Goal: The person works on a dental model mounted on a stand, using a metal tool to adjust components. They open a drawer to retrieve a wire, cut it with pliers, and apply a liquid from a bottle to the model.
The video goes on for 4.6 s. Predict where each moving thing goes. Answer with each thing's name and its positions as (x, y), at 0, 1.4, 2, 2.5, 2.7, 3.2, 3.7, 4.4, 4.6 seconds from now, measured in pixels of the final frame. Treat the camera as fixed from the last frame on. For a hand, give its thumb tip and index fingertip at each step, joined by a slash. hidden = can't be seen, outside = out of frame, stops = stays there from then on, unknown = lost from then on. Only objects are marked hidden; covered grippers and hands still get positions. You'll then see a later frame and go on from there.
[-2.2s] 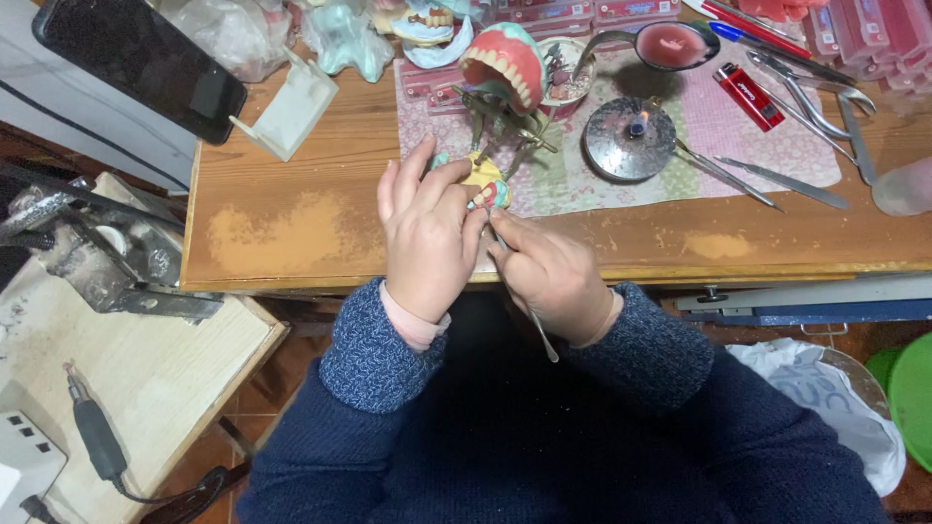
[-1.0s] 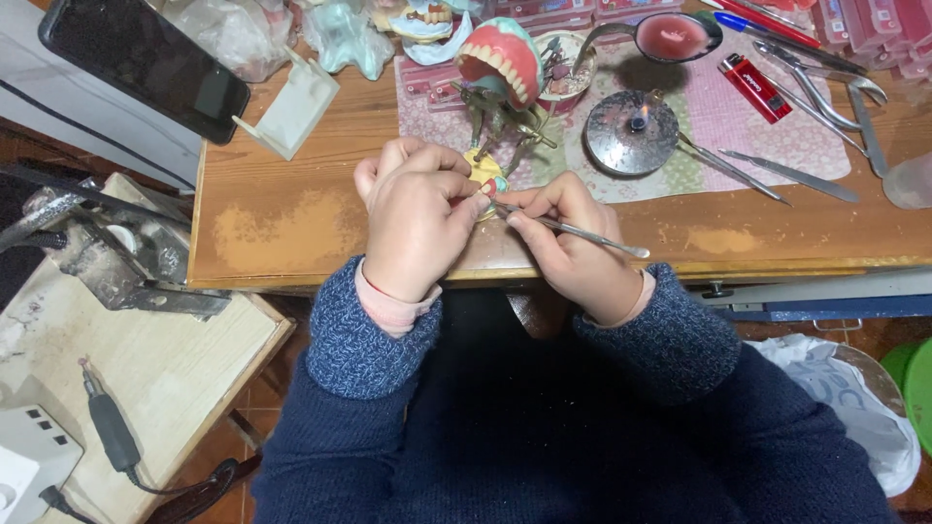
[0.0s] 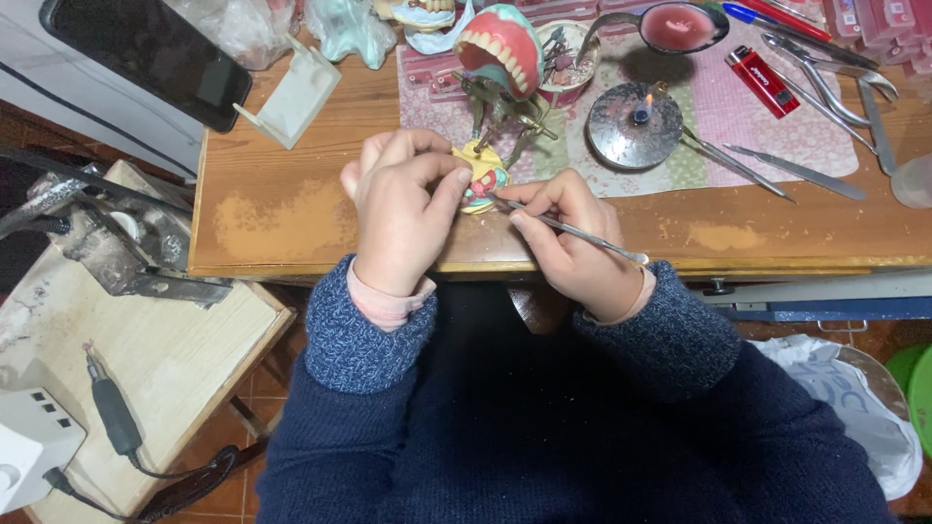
slim metal wax spatula: (571, 230) (762, 127) stops
metal wax knife: (735, 164) (723, 157) (736, 156) (748, 166) (748, 162) (728, 161) (555, 237) (523, 257) (524, 258)
left hand: (466, 174)/(459, 172) (448, 207)/(418, 172) (498, 201)/(478, 194) (502, 199)/(476, 195) (503, 200)/(478, 192) (492, 205)/(479, 191) (484, 204)/(476, 198) stops
right hand: (515, 213)/(535, 209) (769, 182)/(771, 175) (756, 182)/(761, 188) (696, 159)/(716, 156) (729, 145)/(719, 133) (739, 145)/(708, 139) (523, 222)/(546, 225) (497, 236)/(517, 241) (496, 235)/(515, 240)

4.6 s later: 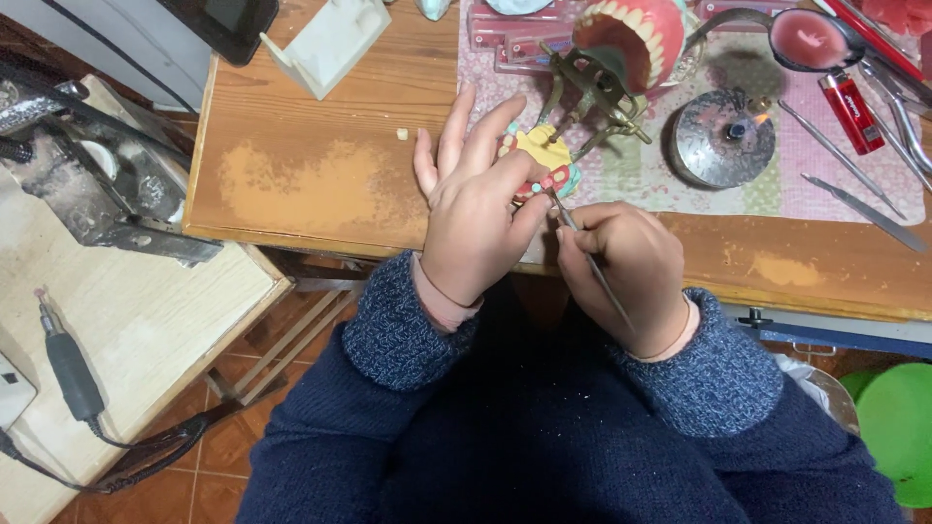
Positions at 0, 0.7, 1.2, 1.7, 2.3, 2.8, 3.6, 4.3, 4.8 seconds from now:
metal wax knife: (594, 266) (603, 244) (645, 251) (634, 253) (694, 259) (896, 204) outside (829, 208) (829, 208)
wooden drawer with hand tools: (754, 313) (754, 313) (754, 313) (754, 313) (754, 313) (754, 313) (754, 313) (754, 313) (790, 348)
left hand: (547, 198)/(537, 194) (549, 201)/(535, 193) (556, 200)/(539, 189) (559, 171)/(549, 174) (630, 225)/(621, 216) (713, 239)/(752, 193) (403, 233)/(379, 273) (440, 310)/(428, 279) (479, 315)/(468, 284)
right hand: (558, 233)/(583, 244) (565, 210)/(594, 224) (612, 207)/(620, 193) (603, 206)/(616, 199) (640, 237)/(695, 238) (892, 103)/(926, 150) outside (880, 252)/(886, 259) (770, 366)/(760, 341)

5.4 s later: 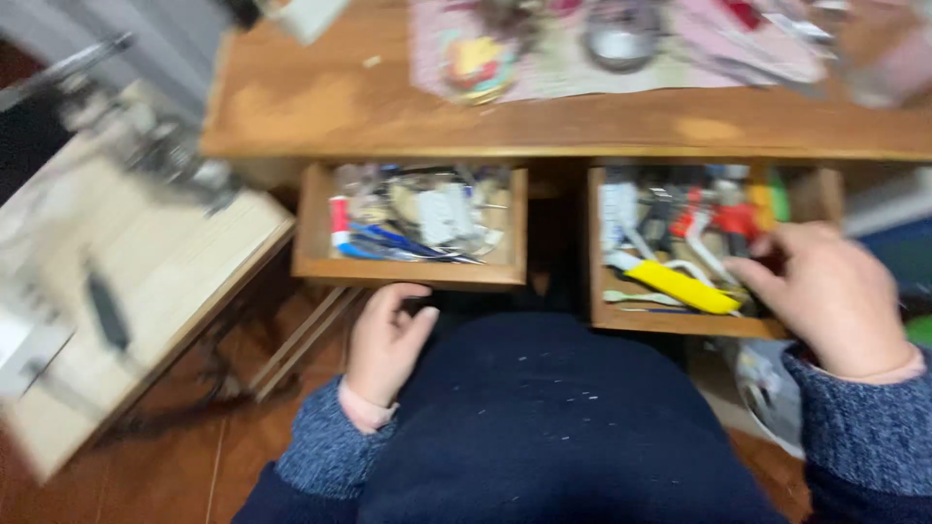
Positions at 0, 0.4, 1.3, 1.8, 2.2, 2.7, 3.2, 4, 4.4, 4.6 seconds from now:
wooden drawer with wire coils and pens: (412, 226) (411, 254) stops
red and black wire cutters: (735, 226) (759, 224) (612, 144) (541, 135) (514, 230) (519, 200) (567, 131) (483, 232) stops
long curled steel wire: hidden hidden (366, 128) (365, 182) (426, 213) (429, 217) (351, 208) (364, 166) (406, 197) (409, 194)
left hand: (426, 312)/(416, 292) (390, 325)/(391, 304) (300, 196)/(299, 200) (367, 217)/(356, 190) (397, 244)/(400, 220) (391, 257)/(397, 239) (310, 214)/(330, 218) (411, 250)/(426, 209) (423, 241)/(437, 209) (424, 241)/(438, 210)
right hand: (732, 268)/(768, 261) (761, 258)/(788, 267) (590, 214)/(600, 165) (519, 192)/(516, 178) (512, 261)/(499, 237) (513, 235)/(506, 208) (536, 181)/(537, 167) (527, 266)/(471, 239) (521, 261)/(488, 251) (521, 261)/(488, 254)

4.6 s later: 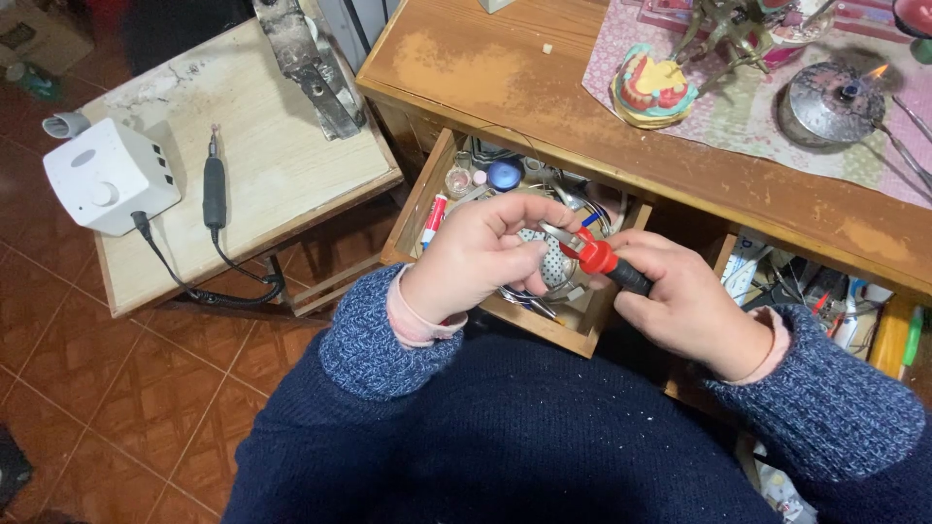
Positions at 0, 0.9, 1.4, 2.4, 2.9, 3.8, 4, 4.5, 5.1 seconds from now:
red and black wire cutters: (594, 255) (593, 257) (593, 270) (827, 338) stops
long curled steel wire: (550, 196) (556, 202) (567, 236) (480, 267) (634, 309) (769, 303) (760, 301) (670, 296) (669, 308)
left hand: (547, 246)/(570, 221) (540, 252)/(568, 228) (558, 246)/(560, 249) (442, 277)/(441, 278) (575, 317)/(560, 316) (471, 87)/(480, 137) (543, 204)/(552, 191) (665, 219)/(683, 195) (629, 214)/(627, 205)
right hand: (624, 300)/(594, 281) (622, 298)/(607, 269) (611, 291)/(599, 247) (822, 382)/(864, 345) (700, 305)/(677, 304) outside outside (689, 223)/(656, 247) (738, 240)/(741, 164)

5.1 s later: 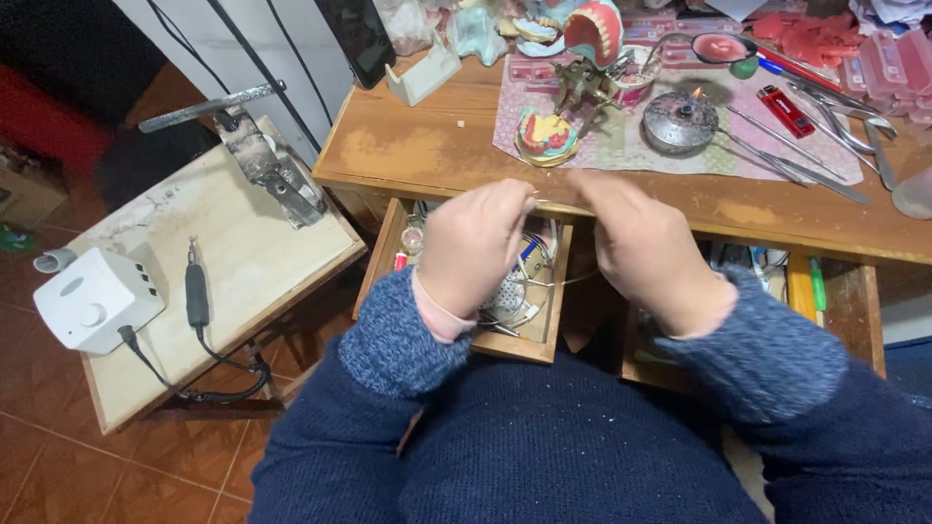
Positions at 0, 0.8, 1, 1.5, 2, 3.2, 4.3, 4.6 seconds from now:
wooden drawer with hand tools: (757, 313) (757, 313) (757, 313) (757, 313) (757, 313) (736, 302) (738, 278) (737, 275)
long curled steel wire: (580, 269) (593, 255) (612, 231) (612, 242) (603, 245) hidden hidden hidden
left hand: (528, 203)/(523, 197) (534, 321)/(534, 335) (533, 236)/(546, 237) (514, 254)/(548, 255) (529, 269)/(541, 273) (436, 257)/(427, 267) (463, 201)/(455, 185) (482, 178)/(462, 140)
right hand: (615, 210)/(595, 155) (676, 189)/(650, 262) (700, 192)/(655, 256) (704, 165)/(669, 235) (708, 187)/(658, 259) (658, 371)/(636, 319) (707, 270)/(778, 233) (689, 246)/(749, 204)

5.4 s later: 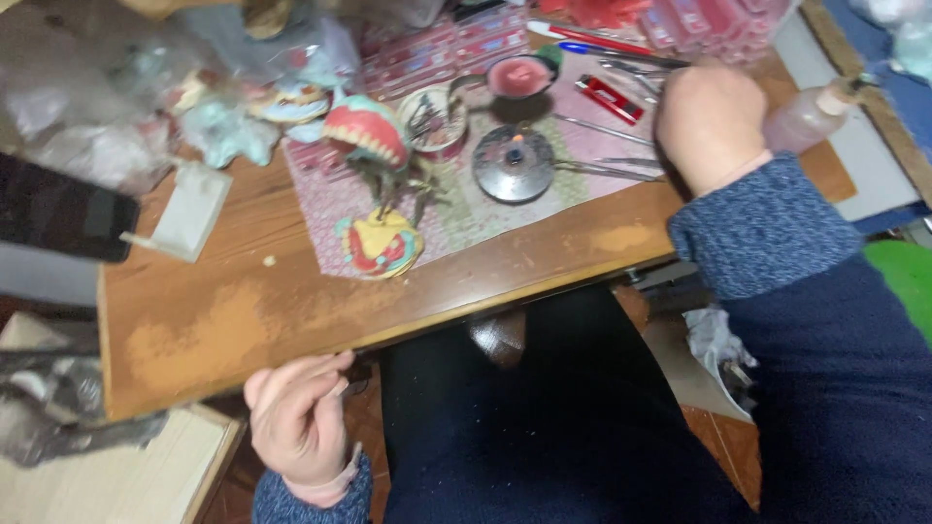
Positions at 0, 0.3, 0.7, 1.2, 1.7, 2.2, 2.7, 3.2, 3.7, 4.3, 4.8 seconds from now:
short piece of steel wire: (357, 354) (357, 375) (349, 381) (345, 373) (387, 350) (380, 356) (379, 348) (376, 355) (388, 356) (419, 384) (413, 383)
steel bending pliers: (638, 84) (638, 84) (636, 88) (559, 162) (408, 306) (420, 311) (421, 333) (408, 364) (417, 362) (444, 376) (428, 376)
left hand: (340, 369)/(336, 375) (346, 378)/(334, 386) (343, 389)/(329, 392) (335, 385)/(317, 376) (369, 370)/(360, 363) (341, 370)/(334, 357) (366, 375)/(357, 375) (361, 381)/(355, 388) (371, 382)/(363, 380) (397, 406)/(390, 400) (394, 405)/(382, 401)
right hand: (676, 97)/(683, 101) (655, 107)/(680, 97) (672, 100)/(677, 97) unknown

